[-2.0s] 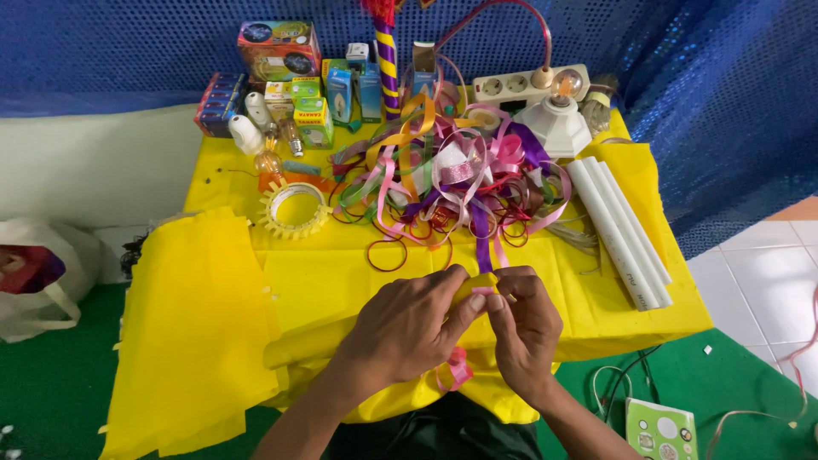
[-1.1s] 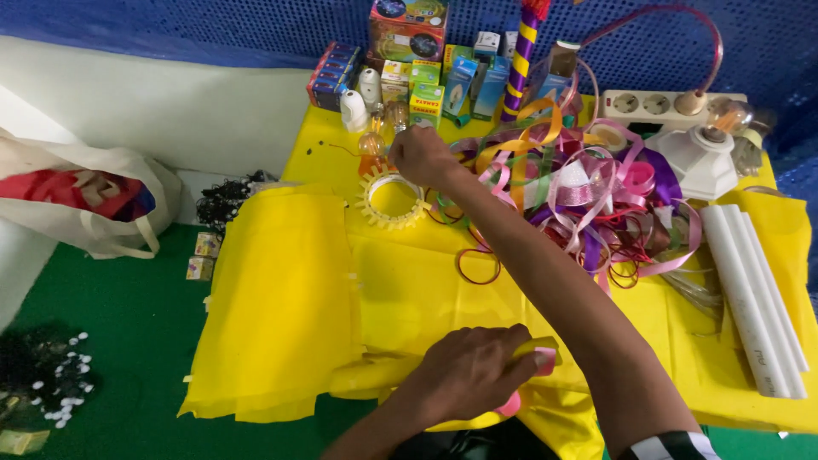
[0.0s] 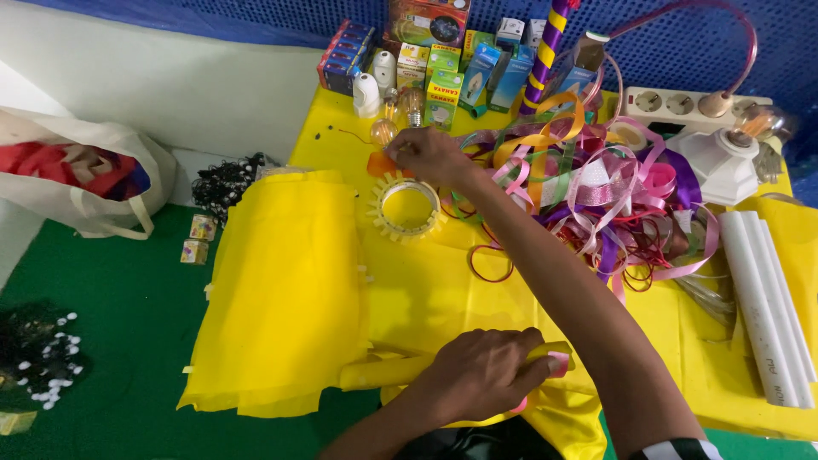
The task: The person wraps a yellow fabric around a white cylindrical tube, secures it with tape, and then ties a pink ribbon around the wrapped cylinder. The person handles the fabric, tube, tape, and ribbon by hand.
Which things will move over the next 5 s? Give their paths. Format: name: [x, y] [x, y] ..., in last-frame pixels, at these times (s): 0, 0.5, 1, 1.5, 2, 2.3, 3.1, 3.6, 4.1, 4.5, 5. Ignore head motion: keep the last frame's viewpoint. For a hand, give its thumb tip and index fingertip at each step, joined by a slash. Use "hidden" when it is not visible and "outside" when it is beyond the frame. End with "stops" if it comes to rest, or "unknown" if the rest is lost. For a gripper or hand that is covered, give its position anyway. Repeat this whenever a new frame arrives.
yellow fabric-wrapped tube: [441, 367] [444, 368] [442, 349] [440, 339] [457, 346] [498, 365] [497, 364] [501, 363] [516, 360] [519, 355] [525, 364]
pink satin ribbon: [557, 365] [560, 364] [511, 395] [513, 390] [537, 408] [579, 435] [583, 438] [588, 440] [597, 444] [592, 443] [607, 452]
small piece of yellowish tape: hidden hidden hidden hidden [604, 296] [646, 334] hidden hidden hidden [657, 329] [664, 333]
left hand: [562, 361]/[536, 368] [563, 361]/[541, 360] [555, 326]/[521, 339] [538, 309]/[516, 322] [580, 322]/[553, 323] [645, 354]/[604, 339] [646, 345]/[604, 335] [654, 349]/[607, 341] [673, 350]/[621, 337] [689, 361]/[633, 326] [699, 375]/[642, 336]
right hand: [394, 152]/[386, 154] [407, 169]/[408, 182] [404, 173]/[403, 182] [410, 168]/[402, 170] [623, 295]/[616, 289] [669, 342]/[647, 328] [661, 332]/[653, 336] [655, 336]/[655, 337] [663, 339]/[660, 328] [679, 345]/[664, 329] [676, 352]/[663, 348]

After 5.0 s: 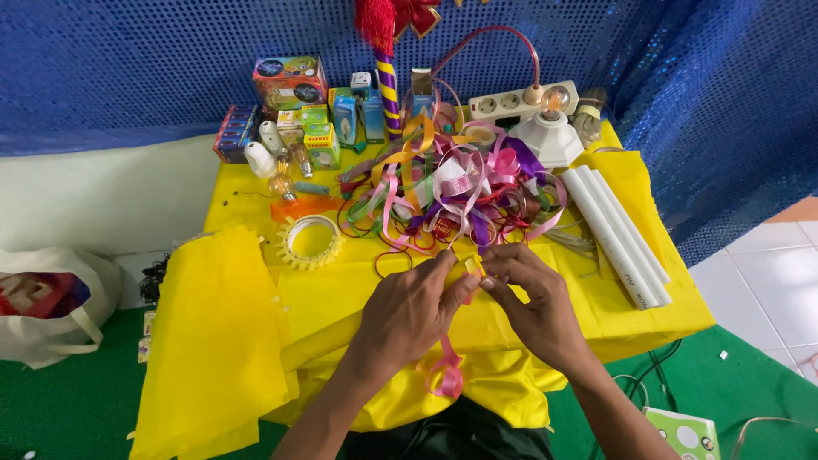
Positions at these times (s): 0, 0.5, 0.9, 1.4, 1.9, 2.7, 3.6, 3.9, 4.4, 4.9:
yellow fabric-wrapped tube: [371, 319] [374, 315] [382, 313] [385, 309] [384, 316] [395, 314] stops
pink satin ribbon: [447, 368] [447, 369] [449, 368] [449, 368] [451, 369] [454, 370] [464, 367] [472, 364] [473, 361] [476, 358]
left hand: [474, 281]/[458, 273] [486, 284]/[462, 271] [488, 281]/[465, 261] [485, 271]/[465, 253] [482, 270]/[461, 256] [492, 265]/[475, 258] [487, 272]/[474, 260] [487, 275]/[473, 258] stops
right hand: [483, 277]/[475, 277] [483, 269]/[474, 279] [488, 260]/[481, 274] [481, 248]/[477, 265] [497, 248]/[486, 280] [480, 249]/[476, 262] [485, 262]/[478, 270] [483, 266]/[476, 266] [482, 264]/[476, 267] [478, 259]/[473, 268]

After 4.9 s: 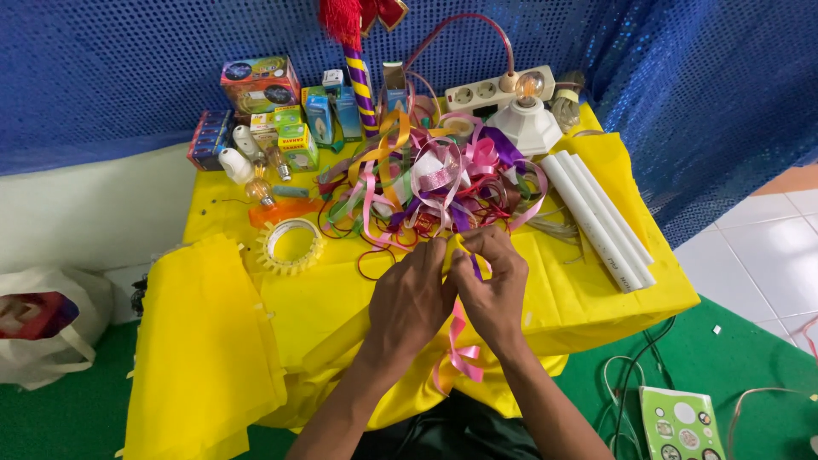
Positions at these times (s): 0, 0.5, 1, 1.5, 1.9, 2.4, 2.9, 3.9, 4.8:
yellow fabric-wrapped tube: [377, 314] [380, 311] [382, 310] [415, 294] [428, 288] [428, 300] [423, 317] [416, 304] [427, 333]
pink satin ribbon: [459, 351] [458, 355] [457, 354] [469, 328] [469, 325] [473, 324] [467, 318] [455, 293] [454, 309]
left hand: [463, 261]/[447, 248] [462, 266]/[447, 249] [460, 265]/[452, 244] [447, 262]/[453, 264] [451, 263]/[459, 290] [432, 263]/[455, 286] [423, 261]/[456, 295] [442, 297]/[422, 267] [418, 317]/[441, 273]
right hand: [456, 251]/[452, 260] [460, 254]/[458, 266] [457, 249]/[461, 265] [458, 269]/[467, 233] [452, 274]/[455, 238] [447, 276]/[451, 254] [442, 280]/[448, 274] [441, 289]/[450, 271] [423, 303]/[438, 302]

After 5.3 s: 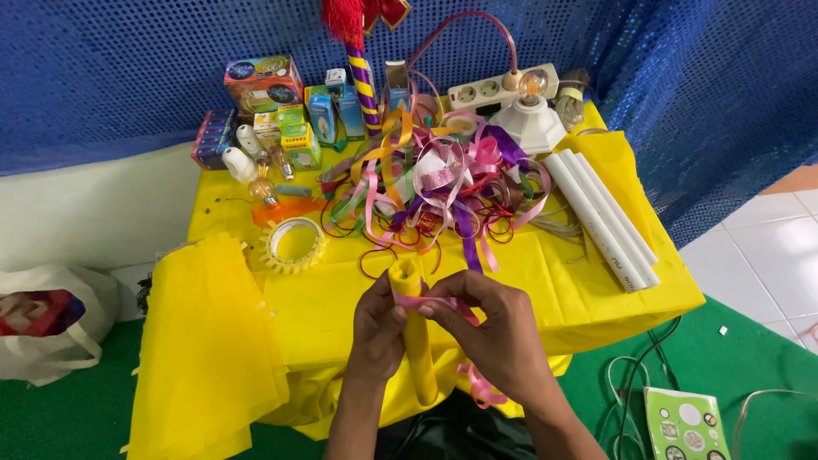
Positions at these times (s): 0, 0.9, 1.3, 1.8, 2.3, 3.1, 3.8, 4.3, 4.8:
yellow fabric-wrapped tube: [417, 333] [412, 340] [408, 343] [408, 346] [415, 331] [408, 344] [413, 321] [402, 322] [403, 322]
pink satin ribbon: [445, 305] [437, 299] [431, 302] [415, 304] [425, 294] [413, 303] [413, 283] [403, 274] [403, 273]
left hand: [402, 310]/[414, 281] [392, 307]/[409, 275] [386, 306]/[406, 277] [384, 311]/[409, 294] [387, 292]/[419, 275] [386, 311]/[415, 299] [405, 297]/[423, 273] [408, 298]/[415, 270] [404, 294]/[409, 270]
right hand: [420, 309]/[429, 305] [416, 299]/[421, 303] [413, 301]/[418, 305] [411, 305]/[416, 304] [405, 295]/[423, 298] [423, 307]/[434, 310] [408, 289]/[416, 289] [415, 280]/[420, 279] [417, 278]/[421, 278]

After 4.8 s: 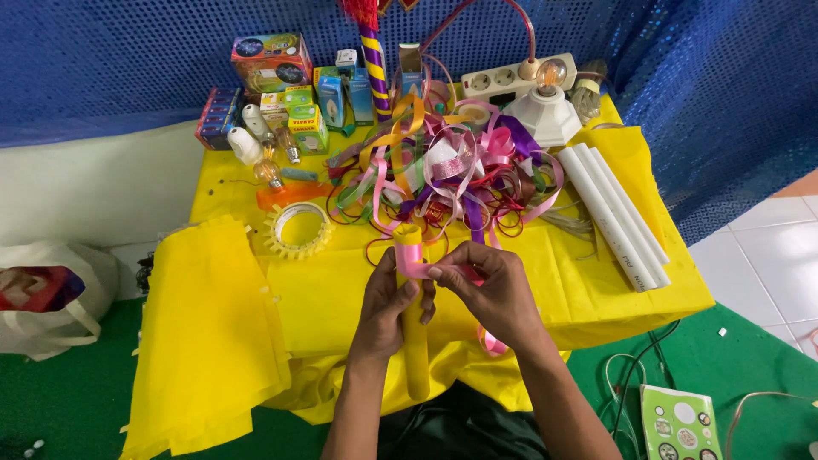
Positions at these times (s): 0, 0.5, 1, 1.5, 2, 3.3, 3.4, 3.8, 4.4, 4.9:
left hand: [415, 284]/[419, 260] [417, 276]/[433, 262] [414, 276]/[436, 263] [426, 289]/[431, 256] [407, 282]/[415, 262] [403, 278]/[417, 269] [420, 286]/[426, 271] [412, 285]/[427, 269] [410, 289]/[417, 276] [415, 293]/[424, 269]

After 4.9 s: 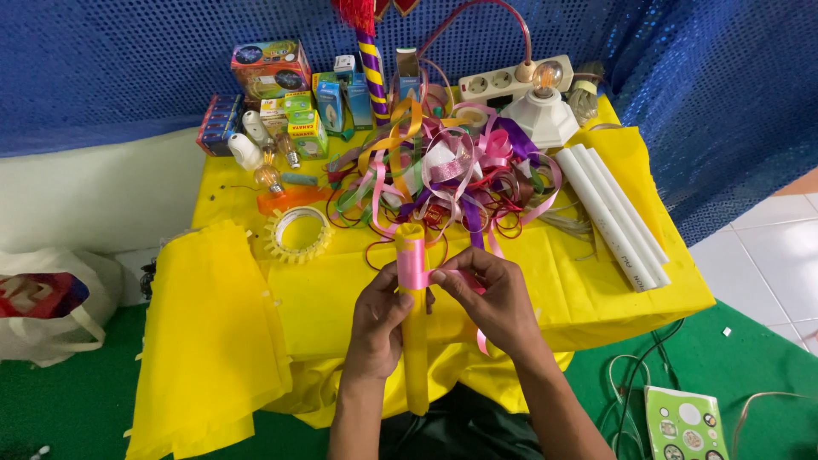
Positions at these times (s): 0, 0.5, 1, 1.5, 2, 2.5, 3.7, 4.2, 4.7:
yellow fabric-wrapped tube: [414, 319] [399, 323] [386, 329] [405, 314] [414, 316] [409, 347] [416, 338] stops
pink satin ribbon: [414, 267] [412, 276] [413, 279] [423, 282] [421, 292] [428, 298] [428, 307] stops
left hand: [414, 297]/[422, 272] [406, 295]/[401, 255] [379, 298]/[386, 259] [428, 292]/[418, 273] [443, 304]/[432, 283] [440, 313]/[439, 279] [411, 279]/[434, 266] [399, 276]/[424, 268] [393, 281]/[432, 279]
right hand: [434, 275]/[437, 277] [449, 273]/[451, 276] [467, 267]/[467, 272] [446, 281]/[435, 243] [449, 283]/[441, 257] [459, 286]/[436, 266] [430, 309]/[444, 297] [423, 320]/[436, 320] [425, 312]/[429, 312]

